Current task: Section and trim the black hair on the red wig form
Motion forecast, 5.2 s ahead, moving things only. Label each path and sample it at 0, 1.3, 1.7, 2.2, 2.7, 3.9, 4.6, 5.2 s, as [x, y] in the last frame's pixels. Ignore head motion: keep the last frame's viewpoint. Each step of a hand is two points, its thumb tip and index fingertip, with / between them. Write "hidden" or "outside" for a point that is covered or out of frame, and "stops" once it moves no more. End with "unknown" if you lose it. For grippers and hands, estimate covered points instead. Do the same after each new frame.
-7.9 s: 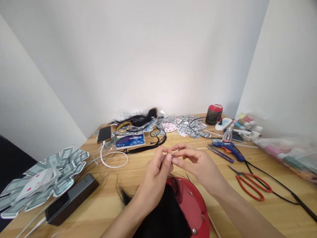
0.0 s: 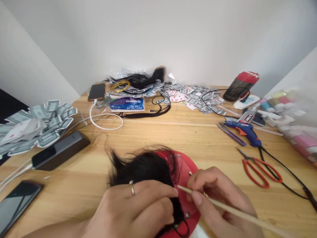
long wooden hook needle: [238, 213] [272, 195] [265, 188] [254, 181] [247, 209] hidden [244, 215] [246, 207]
thin strand of black hair: hidden hidden hidden hidden [165, 190] [165, 189] [162, 176] [158, 175]
left hand: [164, 204]/[170, 216] [166, 180]/[160, 196] [151, 187]/[154, 204] [163, 211]/[168, 225] [160, 190]/[166, 201] [159, 187]/[165, 199] [158, 170]/[151, 187] [154, 168]/[150, 182]
right hand: [192, 189]/[192, 197] [194, 177]/[195, 184] [194, 174]/[194, 182] [190, 174]/[193, 178] [191, 184]/[198, 194] unknown

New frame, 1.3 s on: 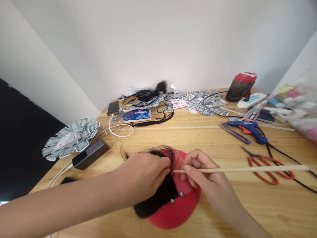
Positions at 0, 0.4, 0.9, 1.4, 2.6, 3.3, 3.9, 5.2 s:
long wooden hook needle: [238, 170] [234, 166] [226, 161] [221, 183] hidden [216, 184] [221, 182] [219, 170]
thin strand of black hair: hidden hidden hidden [162, 172] [163, 172] [160, 163] [157, 162] [156, 165]
left hand: [165, 168]/[160, 179] [153, 173]/[156, 185] [160, 184]/[163, 194] [159, 173]/[163, 179] [159, 171]/[162, 178] [156, 158]/[153, 171] [153, 157]/[152, 168] [153, 160]/[157, 170]
right hand: [183, 162]/[185, 169] [183, 161]/[185, 168] [180, 160]/[184, 165] [184, 171]/[187, 176] unknown

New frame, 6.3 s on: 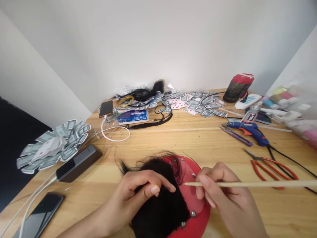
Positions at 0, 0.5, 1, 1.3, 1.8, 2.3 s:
long wooden hook needle: [250, 184] [288, 175] [206, 228] [203, 196] [201, 151] [232, 183]
red wig form with black hair: [170, 200] [170, 200] [170, 202] [170, 196] [171, 192] [172, 196]
right hand: [202, 172]/[205, 195] [238, 147]/[237, 153] [185, 224]/[177, 192] [186, 194]/[174, 164] [181, 149]/[169, 156] [200, 167]/[188, 156]

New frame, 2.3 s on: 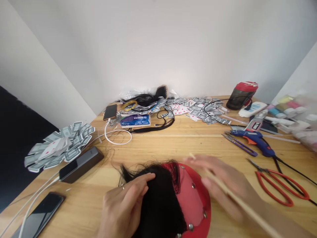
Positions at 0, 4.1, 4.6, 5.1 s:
long wooden hook needle: [232, 194] hidden hidden [237, 217]
red wig form with black hair: [171, 204] [169, 213] stops

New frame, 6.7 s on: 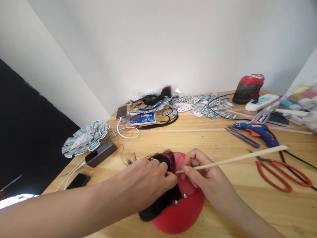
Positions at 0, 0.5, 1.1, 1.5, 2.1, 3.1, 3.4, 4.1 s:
long wooden hook needle: [231, 160] [231, 159] [224, 177] [217, 185] [215, 187] [222, 183] [218, 184] [220, 161]
left hand: [160, 179]/[162, 186] [158, 180]/[162, 193] [162, 174]/[167, 187] [161, 172]/[167, 183] [158, 171]/[161, 182] [146, 159]/[149, 169] stops
right hand: [179, 164]/[187, 169] [179, 163]/[185, 169] [184, 174]/[185, 178] [185, 172]/[186, 179] [187, 174]/[186, 177] [184, 171]/[184, 179] [183, 172]/[184, 179] [182, 163]/[185, 180]

